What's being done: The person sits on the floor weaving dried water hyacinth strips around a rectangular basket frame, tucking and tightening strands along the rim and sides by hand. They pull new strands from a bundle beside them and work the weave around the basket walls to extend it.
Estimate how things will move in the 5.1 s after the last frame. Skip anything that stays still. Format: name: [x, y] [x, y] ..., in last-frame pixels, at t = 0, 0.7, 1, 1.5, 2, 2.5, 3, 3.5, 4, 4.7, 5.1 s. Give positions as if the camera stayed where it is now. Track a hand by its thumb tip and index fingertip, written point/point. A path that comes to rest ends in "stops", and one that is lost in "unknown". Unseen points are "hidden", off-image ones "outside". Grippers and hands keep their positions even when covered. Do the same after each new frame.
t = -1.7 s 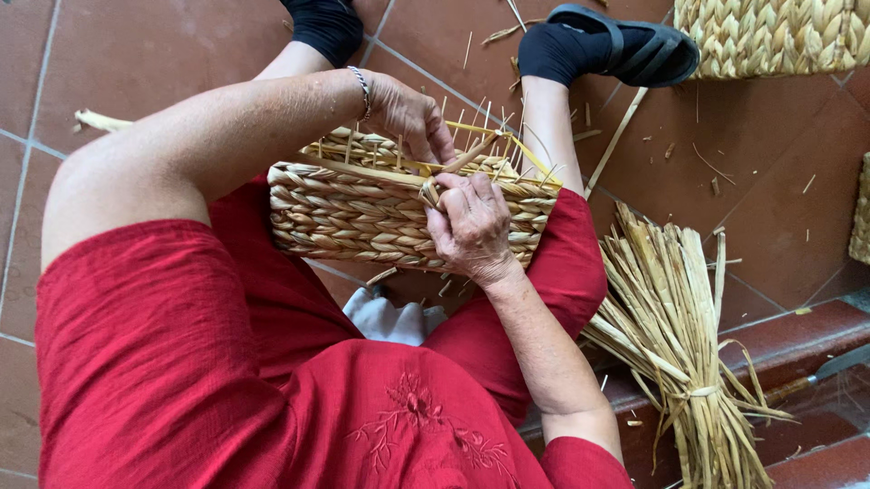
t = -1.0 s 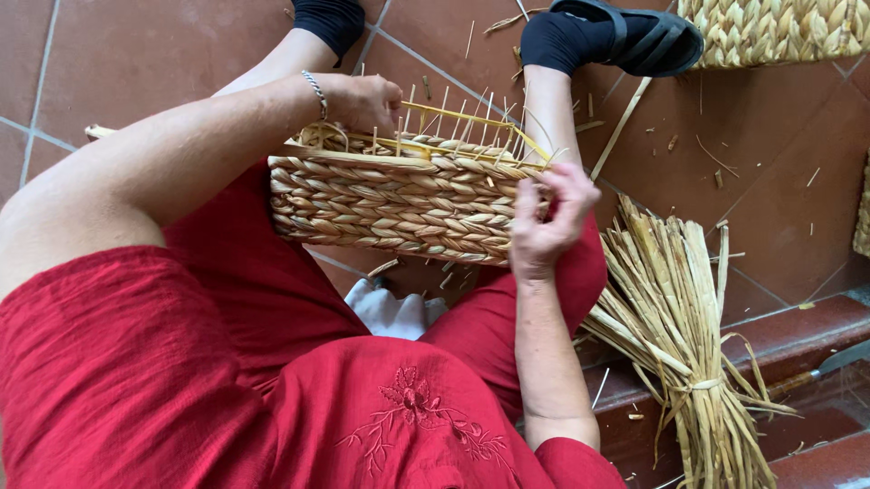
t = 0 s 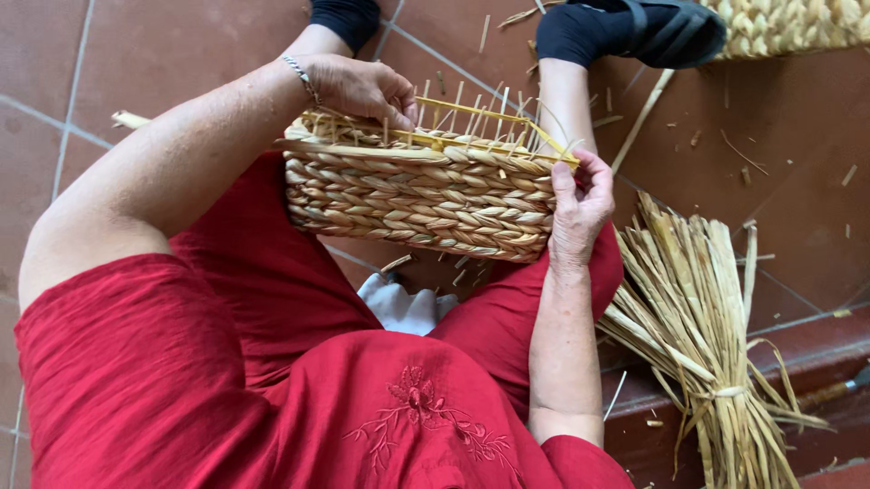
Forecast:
partly woven rectangular basket with yellow frame: [424, 183] [424, 184] [425, 179] [428, 177] [425, 174] [424, 167] [455, 229] [469, 244] [479, 249] [476, 237] [478, 247]
long dried water hyacinth strand: [288, 144] [288, 144] [288, 144] [288, 144] [222, 142] [203, 133] [352, 226] [364, 228] [228, 203] [236, 275] [266, 218]
short dried water hyacinth strand: hidden hidden hidden [378, 93] [397, 157] [372, 136] [379, 187] [370, 186] [405, 201] [439, 216] [410, 246]
left hand: [428, 139]/[424, 140] [398, 149]/[397, 138] [389, 139]/[381, 128] [451, 146]/[443, 143] [369, 161]/[353, 162] [330, 143]/[302, 130] [316, 188]/[294, 187] [369, 240]/[355, 217] [409, 277]/[429, 260] [453, 248]/[466, 237] [380, 210]/[381, 186]
right hand: [558, 165]/[577, 151] [559, 160]/[576, 147] [556, 156]/[575, 144] [555, 152]/[574, 140] [560, 150]/[574, 139] [557, 168]/[558, 167] [619, 234]/[629, 218] [603, 239]/[622, 237] [489, 209]/[482, 197] [482, 196]/[477, 187] [476, 211]/[481, 207]

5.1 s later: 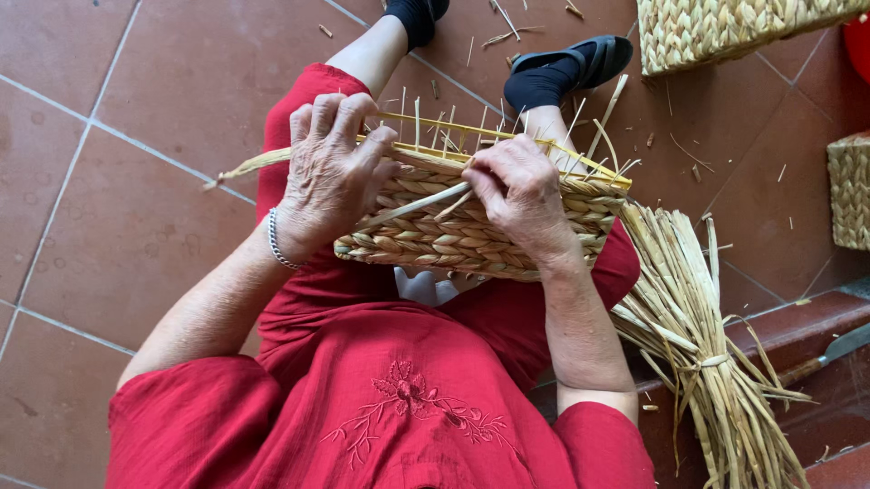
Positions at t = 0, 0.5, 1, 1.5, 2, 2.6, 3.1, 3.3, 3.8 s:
partly woven rectangular basket with yellow frame: [476, 200] [483, 198] [499, 189] [502, 175] [501, 166] [499, 198] [418, 191] [388, 179] [368, 165]
long dried water hyacinth strand: [292, 155] [332, 189] [321, 152] [328, 158] [322, 208] [400, 205] [345, 203] stops
short dried water hyacinth strand: [415, 204] [410, 205] [454, 121] [521, 85] hidden hidden hidden hidden hidden
left hand: [388, 166]/[393, 137] [389, 201]/[389, 174] [461, 141]/[464, 125] [497, 121]/[494, 113] [495, 152]/[504, 133] [417, 151]/[403, 140] [290, 139]/[266, 149] [247, 127]/[223, 134] [212, 115]/[192, 122]
right hand: [473, 173]/[477, 165] [484, 155]/[498, 138] [499, 159]/[491, 137] [514, 134]/[510, 117] [499, 129]/[496, 121] [487, 140]/[493, 143] [689, 275]/[688, 275] [664, 294]/[666, 293] [641, 265]/[640, 262]

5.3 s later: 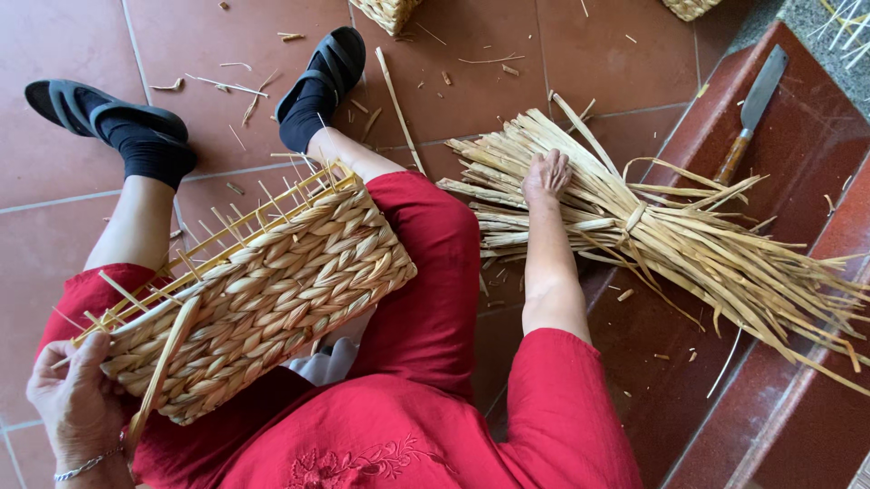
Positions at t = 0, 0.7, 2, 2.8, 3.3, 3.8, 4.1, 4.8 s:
partly woven rectangular basket with yellow frame: [252, 288] [267, 282] [304, 259] [314, 264] [317, 260] [313, 262] [307, 270] [332, 258]
long dried water hyacinth strand: [159, 369] [159, 369] [159, 369] [232, 368] [227, 389] [235, 340] [65, 412] [86, 379]
second long dried water hyacinth strand: hidden [461, 165] hidden [138, 355] [134, 352] [130, 365] [145, 336] [121, 386]
left hand: [98, 341]/[86, 370] [103, 330]/[40, 342] outside [252, 275]/[230, 268] [275, 273]/[258, 263] [225, 360]/[214, 354] [128, 347]/[119, 343] [241, 252]/[229, 254]
right hand: [534, 162]/[537, 148] [488, 172]/[485, 157] [334, 255]/[328, 247] [270, 267]/[269, 260] [268, 256]/[267, 256] [251, 260]/[225, 261] [261, 281]/[233, 275] [263, 259]/[243, 258]

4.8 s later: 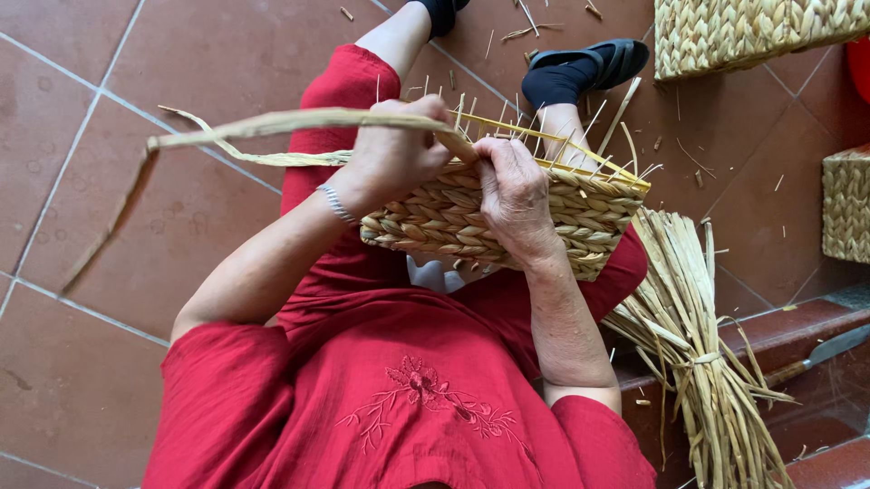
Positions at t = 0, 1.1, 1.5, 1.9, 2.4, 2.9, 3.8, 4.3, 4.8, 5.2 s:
long dried water hyacinth strand: [258, 125] [317, 148] [313, 152] [310, 131] [321, 120] [330, 116] [303, 159] [298, 137] [285, 150] [295, 152]
second long dried water hyacinth strand: [299, 159] [354, 189] [343, 186] [316, 182] [398, 153] [331, 134] [291, 216] [325, 193] [356, 167] [369, 77]
left hand: [449, 137]/[437, 130] [370, 148]/[363, 128] [356, 148]/[344, 141] [363, 198]/[351, 177] [417, 188]/[432, 155] [446, 155]/[433, 161] [396, 169]/[406, 137] [367, 146]/[345, 131] [340, 169]/[342, 162] [406, 146]/[411, 131]
right hand: [480, 161]/[476, 150] [454, 157]/[462, 154] [460, 142]/[481, 129] [452, 161]/[445, 139] [464, 158]/[465, 144] [469, 157]/[470, 141] [443, 153]/[444, 148] [427, 140]/[438, 125] [417, 166]/[409, 144] [452, 155]/[444, 139]

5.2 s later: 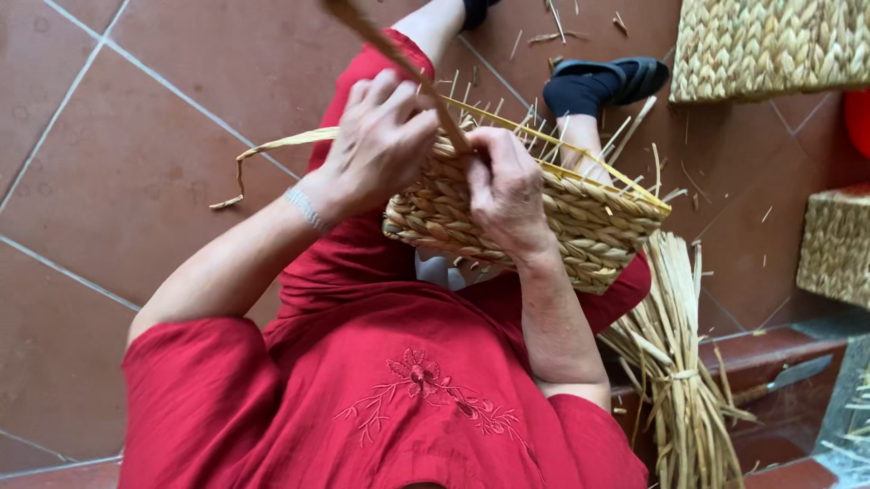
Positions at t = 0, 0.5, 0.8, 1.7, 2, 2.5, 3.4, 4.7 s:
long dried water hyacinth strand: [319, 134] [318, 140] [323, 184] [319, 188] [331, 179] [233, 109] [390, 239] [388, 90]
second long dried water hyacinth strand: [401, 65] [447, 74] [315, 73] [299, 113] [291, 118] [269, 107] [274, 161] [301, 139]
left hand: [428, 140]/[436, 125] [447, 143]/[446, 133] [433, 179]/[447, 158] [394, 154]/[378, 138] [351, 173]/[339, 171] [82, 85]/[87, 69] [430, 127]/[435, 117] [336, 42]/[324, 37]
right hand: [474, 155]/[470, 138] [481, 148]/[481, 137] [456, 149]/[457, 140] [458, 134]/[466, 113] [456, 147]/[446, 123] [456, 163]/[449, 147] [436, 198]/[459, 180] [493, 184]/[492, 180]

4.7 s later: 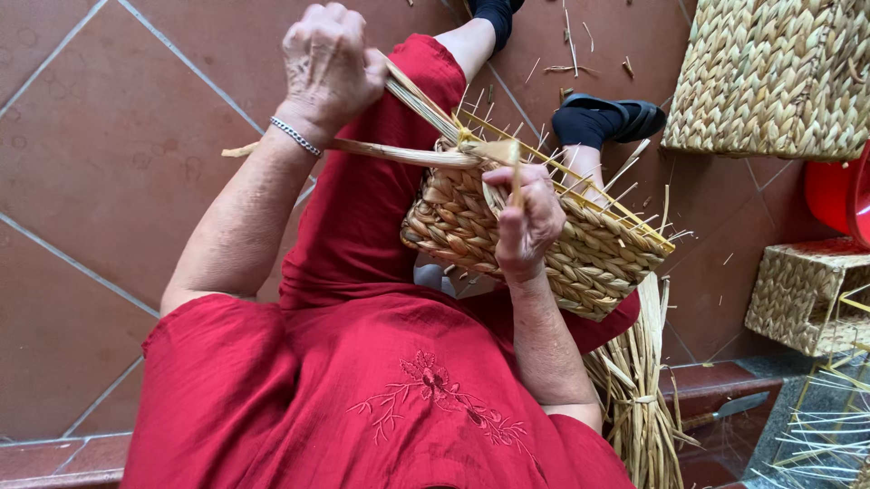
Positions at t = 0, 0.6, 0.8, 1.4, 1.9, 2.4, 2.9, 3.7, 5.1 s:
partly woven rectangular basket with yellow frame: [533, 221] [533, 220] [533, 221] [536, 224] [533, 223] [536, 222] [533, 218] [486, 148] [478, 164]
long dried water hyacinth strand: [415, 98] [382, 88] [375, 86] [342, 76] [323, 144] [320, 115] [323, 91] [385, 153] [350, 182]
second long dried water hyacinth strand: [360, 149] [351, 151] [351, 151] [351, 151] [399, 173] [341, 173] [419, 62] [621, 155] [521, 196]
right hand: [506, 204]/[505, 200] [459, 175]/[495, 145] [471, 177]/[500, 146] [503, 158]/[523, 118] [479, 148]/[480, 122] [481, 137]/[473, 120] [465, 139]/[482, 129] [591, 187]/[609, 180] [574, 190]/[579, 183]

